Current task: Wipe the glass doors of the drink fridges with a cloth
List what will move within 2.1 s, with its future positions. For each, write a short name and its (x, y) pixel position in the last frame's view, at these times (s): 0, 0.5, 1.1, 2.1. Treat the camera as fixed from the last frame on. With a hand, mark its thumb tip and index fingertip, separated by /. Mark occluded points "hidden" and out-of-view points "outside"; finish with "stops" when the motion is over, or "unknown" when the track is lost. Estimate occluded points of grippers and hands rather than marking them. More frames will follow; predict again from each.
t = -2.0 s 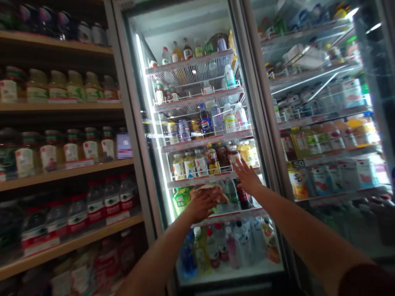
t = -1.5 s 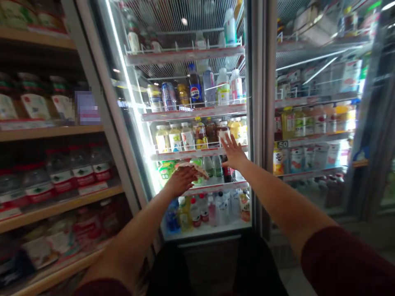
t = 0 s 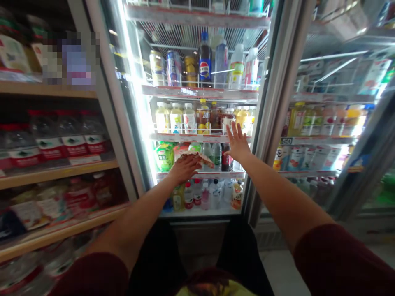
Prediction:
beige cloth with brown spots: (195, 160) (193, 150) (173, 125) (170, 152)
left hand: (195, 168)/(201, 164) (193, 158)/(200, 155) (188, 143)/(189, 131) (182, 161)/(182, 150)
right hand: (225, 153)/(225, 125) (223, 152)/(226, 124) (225, 151)/(228, 124) (228, 156)/(228, 139)

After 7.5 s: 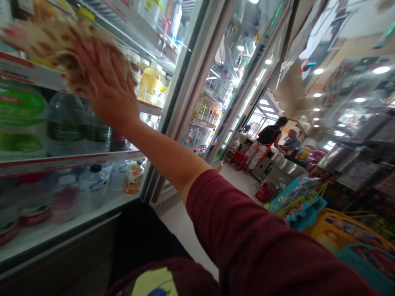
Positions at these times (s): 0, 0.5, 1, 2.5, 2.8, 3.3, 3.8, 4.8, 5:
beige cloth with brown spots: (74, 53) (80, 79) (102, 118) (103, 63) (54, 73) (90, 76) (155, 98) (45, 81) (12, 75)
right hand: (98, 78)/(83, 57) (86, 94)/(67, 70) (108, 127)/(86, 111) (104, 89)/(90, 53) (71, 98)/(20, 62) (100, 100)/(74, 72) (148, 114)/(148, 94) (50, 104)/(16, 70) (18, 104)/outside

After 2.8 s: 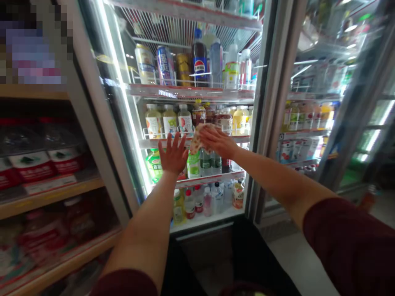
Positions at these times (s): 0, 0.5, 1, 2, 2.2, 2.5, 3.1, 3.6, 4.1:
beige cloth with brown spots: (202, 136) (212, 130) (243, 127) (200, 140) (194, 141) (190, 146) (191, 134) (179, 150) (163, 151)
left hand: (188, 149)/(185, 136) (188, 148)/(185, 136) (187, 149)/(184, 136) (187, 149)/(184, 136) (185, 150)/(183, 137) (201, 158)/(199, 140) (200, 144)/(201, 131) (192, 156)/(191, 145) (177, 156)/(171, 144)
right hand: (207, 144)/(196, 136) (216, 141)/(207, 131) (240, 140)/(238, 126) (202, 149)/(194, 139) (196, 152)/(187, 142) (193, 155)/(183, 147) (228, 154)/(222, 128) (231, 153)/(222, 128) (232, 153)/(222, 127)

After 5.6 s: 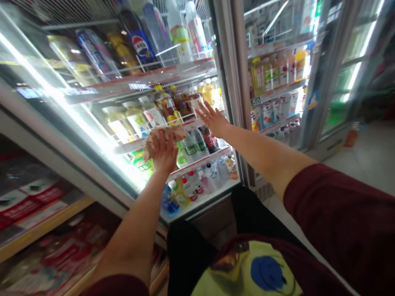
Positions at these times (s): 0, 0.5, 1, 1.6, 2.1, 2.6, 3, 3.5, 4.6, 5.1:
beige cloth with brown spots: (163, 140) (170, 136) (163, 126) (158, 145) (138, 168) (159, 164) (153, 138) (169, 129) (172, 160) (164, 161)
left hand: (176, 146)/(171, 135) (182, 144)/(180, 132) (177, 136)/(175, 122) (167, 151)/(165, 139) (150, 171)/(144, 161) (168, 171)/(165, 160) (166, 148)/(161, 135) (181, 141)/(178, 129) (176, 169)/(176, 160) unknown
right hand: (209, 135)/(192, 111) (210, 134)/(193, 111) (214, 135)/(195, 111) (211, 134)/(193, 111) (208, 134)/(195, 112) (210, 132)/(199, 113) (207, 136)/(200, 113) (209, 139)/(198, 114) (203, 136)/(200, 116) (203, 138)/(201, 122)

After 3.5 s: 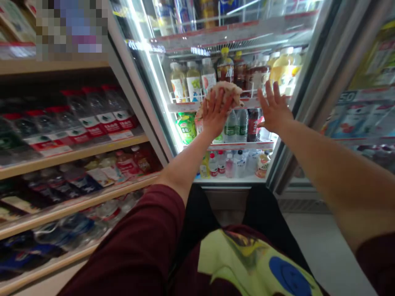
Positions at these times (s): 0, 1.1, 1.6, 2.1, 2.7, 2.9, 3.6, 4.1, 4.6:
beige cloth with brown spots: (219, 99) (209, 130) (203, 129) (196, 127) (249, 115) (266, 87) (238, 113) (236, 105) (234, 81)
left hand: (225, 115)/(228, 101) (210, 140)/(212, 133) unknown
right hand: (255, 124)/(257, 90) (249, 118)/(258, 94) (249, 120)/(255, 101) (247, 130)/(248, 112) (256, 111)/(254, 106) (262, 103)/(263, 85) (238, 115)/(231, 108) (240, 110)/(229, 103) (237, 97)/(224, 86)

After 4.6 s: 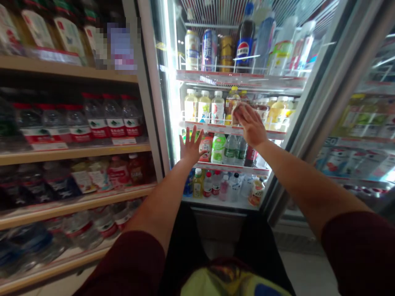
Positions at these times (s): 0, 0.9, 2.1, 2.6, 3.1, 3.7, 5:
beige cloth with brown spots: (241, 113) (229, 104) (271, 125) (266, 117) (240, 121) (260, 123) (242, 113)
left hand: (206, 151)/(202, 130) (207, 151)/(202, 129) (206, 150)/(200, 130) (205, 150)/(201, 129) (202, 149)/(199, 131) (200, 149)/(198, 132) (196, 153)/(189, 130)
right hand: (242, 126)/(232, 115) (228, 122)/(218, 107) (272, 136)/(263, 127) (264, 130)/(259, 116) (242, 133)/(231, 122) (266, 134)/(252, 124) (240, 126)/(232, 118)

